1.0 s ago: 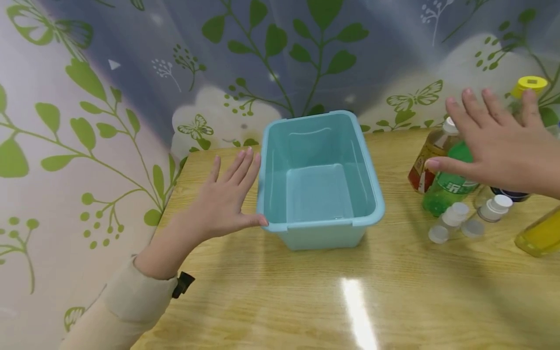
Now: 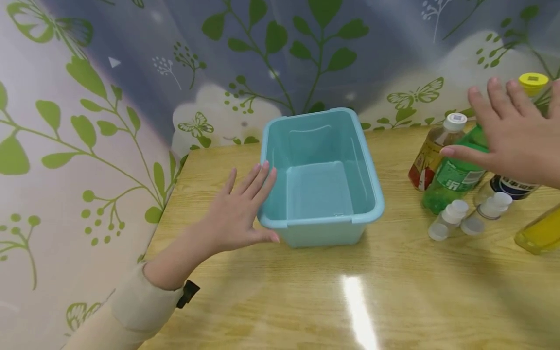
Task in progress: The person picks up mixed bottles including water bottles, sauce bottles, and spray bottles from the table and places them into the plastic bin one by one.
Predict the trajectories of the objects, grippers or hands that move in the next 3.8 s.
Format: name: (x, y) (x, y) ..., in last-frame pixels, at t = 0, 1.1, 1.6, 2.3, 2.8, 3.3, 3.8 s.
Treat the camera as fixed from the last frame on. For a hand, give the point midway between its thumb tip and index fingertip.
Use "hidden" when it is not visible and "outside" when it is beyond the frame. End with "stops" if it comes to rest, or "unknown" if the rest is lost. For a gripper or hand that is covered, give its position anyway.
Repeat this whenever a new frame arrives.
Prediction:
left hand: (277, 201) (287, 212) (286, 216) (280, 220) stops
right hand: (449, 124) (466, 110) (467, 109) (466, 114) (453, 117) (458, 119) (470, 126)

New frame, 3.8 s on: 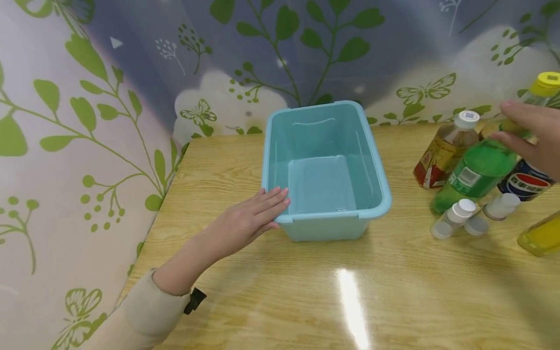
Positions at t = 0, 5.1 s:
green soda bottle with yellow cap: (475, 172) (336, 88)
right hand: (485, 124) (321, 22)

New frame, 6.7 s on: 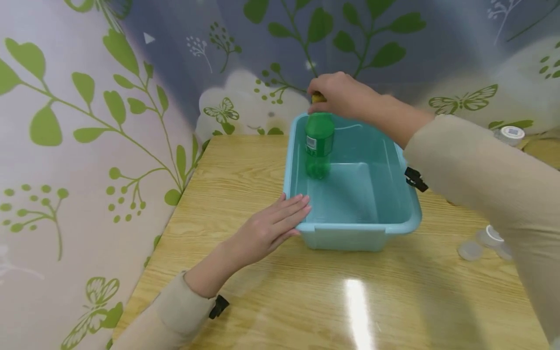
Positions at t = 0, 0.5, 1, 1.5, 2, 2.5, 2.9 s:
right hand: (310, 110) (309, 100) (308, 101) (314, 99) (319, 97) (332, 96) (355, 85)

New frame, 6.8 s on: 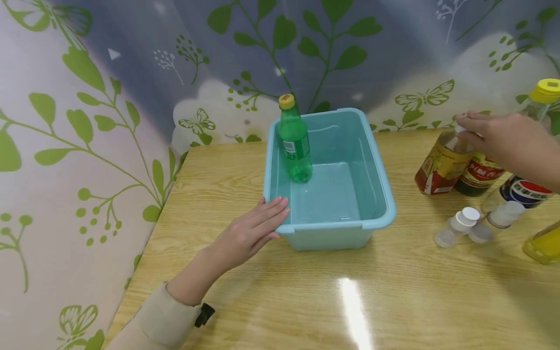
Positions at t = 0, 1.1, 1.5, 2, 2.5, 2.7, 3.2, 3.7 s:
iced tea bottle with white cap: (445, 162) (443, 162) (443, 162) (443, 151) (441, 140) (438, 128) (435, 97) (431, 79)
right hand: (449, 131) (450, 128) (449, 129) (453, 114) (445, 96) (445, 84) (444, 37) (439, 21)

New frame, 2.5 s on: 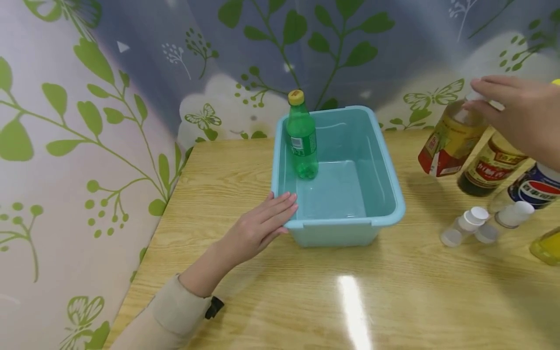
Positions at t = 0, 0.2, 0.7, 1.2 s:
iced tea bottle with white cap: (452, 138) (450, 126) (450, 94) (446, 76)
right hand: (458, 94) (458, 81) (460, 34) (455, 18)

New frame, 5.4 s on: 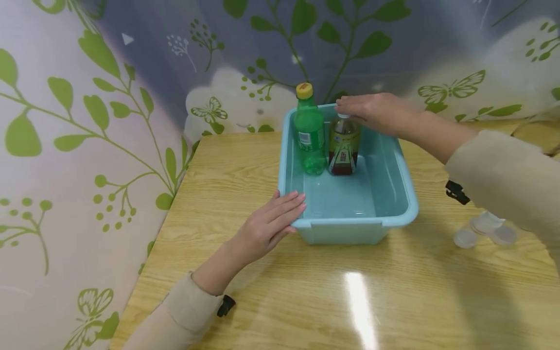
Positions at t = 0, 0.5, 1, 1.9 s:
right hand: (341, 118) (345, 117) (355, 116) (406, 104)

